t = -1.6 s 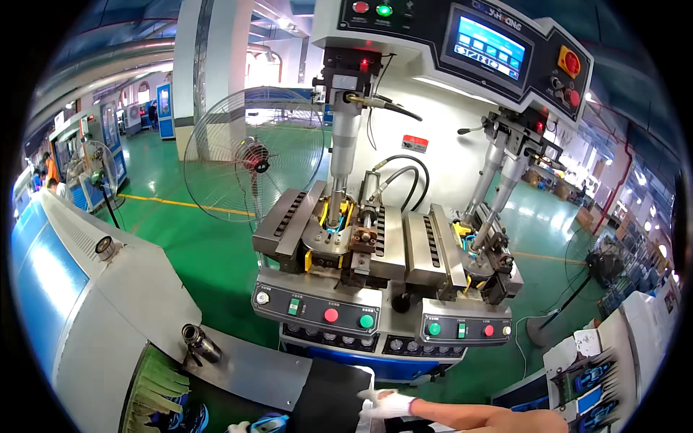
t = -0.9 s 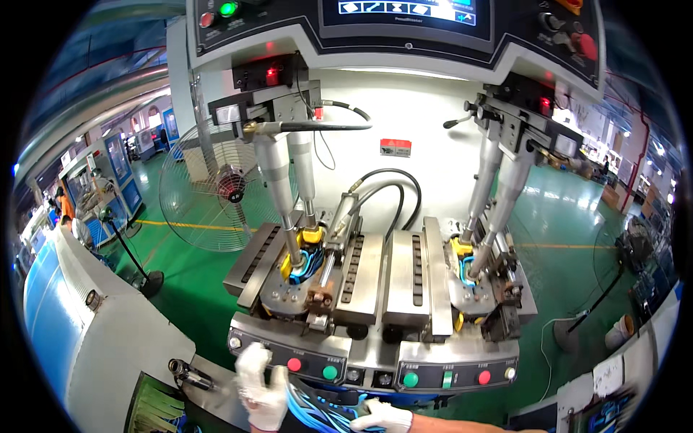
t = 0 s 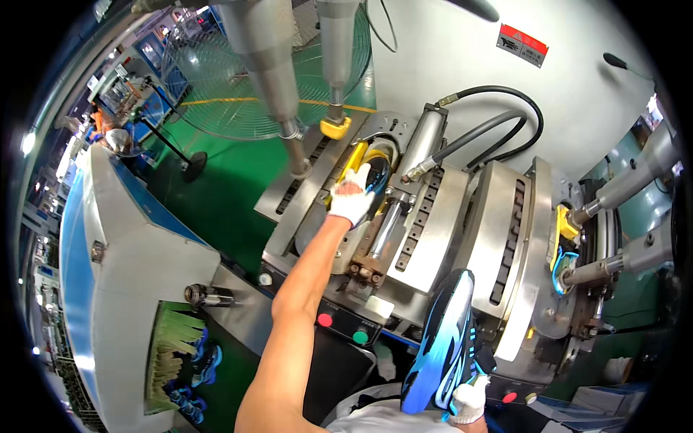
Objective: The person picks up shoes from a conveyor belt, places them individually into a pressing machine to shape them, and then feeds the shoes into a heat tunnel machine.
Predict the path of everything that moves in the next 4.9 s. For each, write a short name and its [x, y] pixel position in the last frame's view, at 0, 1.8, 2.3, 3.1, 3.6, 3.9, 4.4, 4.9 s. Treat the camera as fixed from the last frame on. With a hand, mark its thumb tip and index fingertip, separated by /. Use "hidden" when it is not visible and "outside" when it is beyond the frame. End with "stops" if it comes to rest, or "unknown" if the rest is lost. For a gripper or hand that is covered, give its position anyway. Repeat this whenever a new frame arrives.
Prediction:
black and blue sneaker: [442, 341] [370, 179] [359, 171] [359, 171] [359, 171] [359, 171] hidden hidden
black and blue sneaker: [371, 182] [294, 410] [300, 408] stops
black and blue sneaker: [564, 271] [564, 271] [564, 271] [564, 271] [564, 271] [564, 271] [537, 264] [534, 311]
black and blue sneaker: hidden [190, 421] [206, 418] [244, 407] outside [491, 431] [522, 419] [561, 371]
left hand: [374, 196]/[367, 166] [302, 415]/[284, 413] [206, 400]/[194, 405] [231, 411]/[228, 406] outside [434, 387]/[440, 361] [534, 276]/[520, 247] [505, 318]/[496, 290]
right hand: [458, 381]/[466, 348] [359, 170]/[368, 165] [359, 322]/[374, 300] [295, 417]/[294, 394] outside/[399, 420] outside/[488, 416] outside/[513, 420] [546, 383]/[546, 374]

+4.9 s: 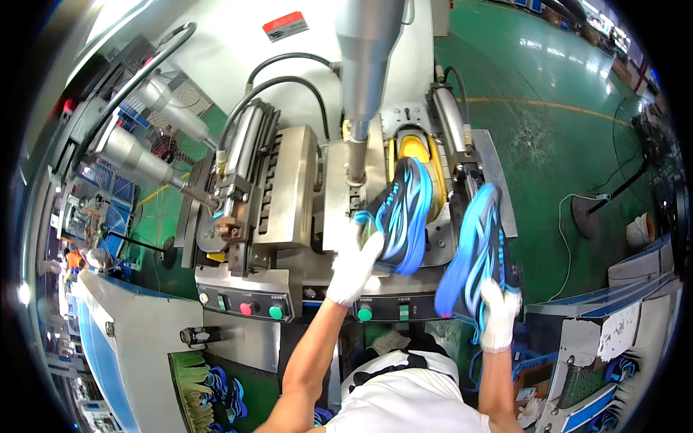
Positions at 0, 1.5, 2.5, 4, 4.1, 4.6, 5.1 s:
black and blue sneaker: [323, 417] [309, 400] [531, 405] hidden hidden hidden hidden
black and blue sneaker: [401, 216] [296, 384] outside hidden hidden hidden hidden
black and blue sneaker: [476, 260] [416, 167] stops
black and blue sneaker: [235, 401] [235, 401] hidden [242, 403] [248, 401] [258, 383] [275, 337]
left hand: [378, 239]/[364, 220] [317, 404]/[301, 403] [519, 424]/[537, 412] [254, 397]/[245, 394] [259, 397]/[252, 396] [247, 407]/[233, 388] [253, 342]/[240, 328]
right hand: [482, 281]/[483, 272] [315, 392]/[306, 368] outside [424, 369]/[431, 352] [419, 368]/[426, 352] [289, 385]/[293, 378] [315, 351]/[300, 320]

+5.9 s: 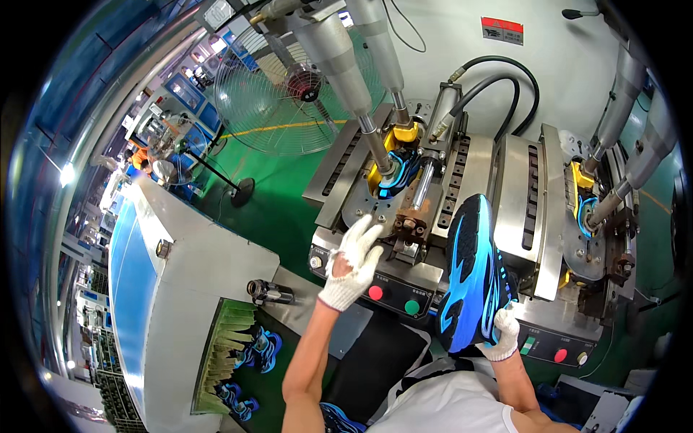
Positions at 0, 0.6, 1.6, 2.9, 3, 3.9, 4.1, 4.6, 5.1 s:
black and blue sneaker: [398, 171] [398, 169] [328, 386] [355, 404] [355, 404] [355, 404] [355, 404] hidden hidden
black and blue sneaker: [586, 215] [586, 215] [586, 215] [586, 215] [586, 215] [586, 215] [586, 215] [569, 228] [567, 239]
black and blue sneaker: [474, 276] [497, 309] [422, 172] [396, 162] stops
black and blue sneaker: [244, 408] [244, 408] [244, 408] [244, 408] [248, 412] [360, 356] [460, 388] [574, 369] [595, 336]
left hand: [377, 251]/[378, 229] [403, 184]/[392, 157] [343, 395]/[321, 393] [252, 411]/[240, 419] [246, 408]/[236, 413] [392, 383]/[391, 369] [466, 366]/[469, 340] [568, 239]/[548, 215] [548, 241]/[543, 229]
right hand: [473, 339]/[485, 326] [517, 347]/[510, 311] [411, 175]/[414, 173] [443, 327]/[438, 297] [451, 344]/[448, 315] [389, 381]/[396, 361] [468, 396]/[472, 371] [554, 399]/[563, 387] [580, 365]/[588, 349]

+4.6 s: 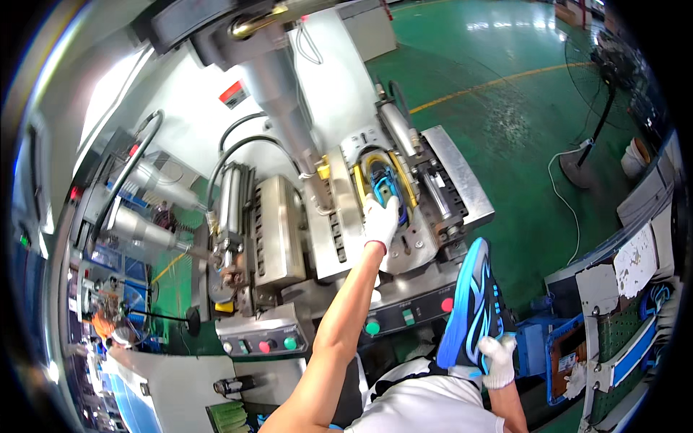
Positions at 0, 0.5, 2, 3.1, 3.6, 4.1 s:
black and blue sneaker: hidden hidden [340, 432] [480, 390] [629, 324] hidden
black and blue sneaker: [384, 193] [374, 210] [341, 414] [511, 400] [627, 382] [630, 338]
black and blue sneaker: [472, 309] [459, 270] [368, 186] stops
left hand: [394, 201]/[367, 196] [354, 227]/[353, 217] [360, 425]/outside [463, 413]/[464, 383] [632, 337]/[638, 308] [407, 380]/[403, 379]
right hand: [478, 344]/[488, 324] [472, 302]/[477, 278] [361, 407]/[353, 378] [503, 417]/[506, 408] unknown

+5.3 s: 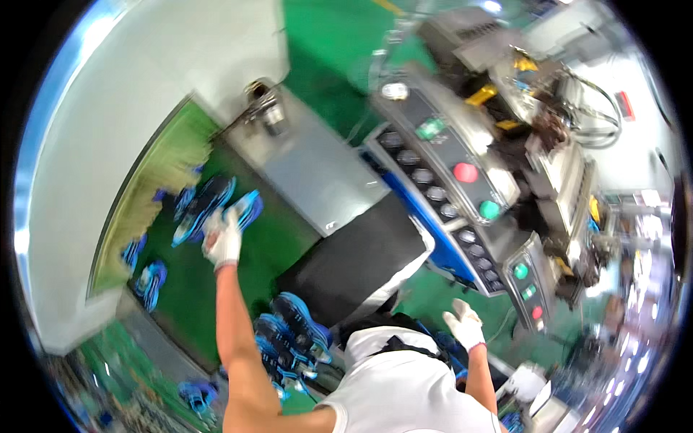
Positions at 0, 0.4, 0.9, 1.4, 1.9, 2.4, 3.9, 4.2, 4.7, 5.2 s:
black and blue sneaker: [533, 89] [533, 89] [533, 89] [533, 89] [495, 88] [494, 109] [329, 297] stops
black and blue sneaker: [236, 218] [351, 264] [501, 258] [563, 243] [540, 250] [530, 125] [515, 79] stops
black and blue sneaker: [151, 284] [151, 284] [151, 284] [151, 284] [151, 284] [151, 284] [151, 284] [158, 294] [216, 292] [524, 314]
left hand: [234, 213]/[221, 212] [343, 265]/[344, 257] [533, 205]/[548, 180] [503, 111]/[514, 101] [491, 92]/[494, 79] [466, 125]/[462, 91] [212, 294]/[193, 299] [156, 289]/[142, 294] [210, 301]/[203, 297] [539, 298]/[563, 288]
right hand: [447, 316]/[457, 301] [387, 294]/[398, 257] [520, 278]/[501, 254] [576, 271]/[558, 233] [553, 265]/[540, 257] [546, 137]/[542, 129] [452, 212]/[471, 181] [463, 269]/[480, 247] [389, 303]/[399, 274] [514, 313]/[513, 290]

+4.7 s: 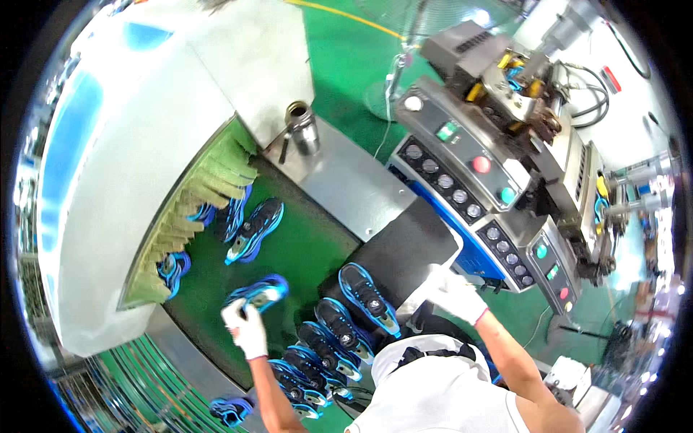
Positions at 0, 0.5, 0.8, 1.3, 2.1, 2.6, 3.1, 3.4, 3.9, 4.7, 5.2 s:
black and blue sneaker: [368, 298] [368, 298] [368, 298] [368, 298] [368, 298] [368, 298] [361, 290] [355, 291] [504, 311] [549, 416] hidden
black and blue sneaker: [601, 211] [601, 211] [601, 211] [579, 207] [417, 278] [392, 271] [394, 269] [394, 271] [494, 328] outside [554, 417]
black and blue sneaker: [257, 297] [555, 284] [581, 305] [572, 319] [567, 204] [592, 205] stops
left hand: [249, 309]/[241, 305] [564, 266]/[584, 251] [585, 227]/[585, 206] [574, 201]/[569, 184] [403, 290]/[373, 275] [398, 292]/[371, 282] [389, 296]/[370, 287] [376, 297]/[367, 289] [496, 333]/[504, 322] [547, 422]/[560, 410] [437, 292]/[428, 286]
right hand: [426, 295]/[433, 269] [544, 286]/[539, 267] [566, 324]/[564, 309] [560, 339]/[557, 332] [564, 200]/[566, 203] [524, 243]/[540, 218] [410, 296]/[418, 260] [403, 286]/[415, 266] [496, 340]/[484, 348] outside [499, 347]/[503, 335]

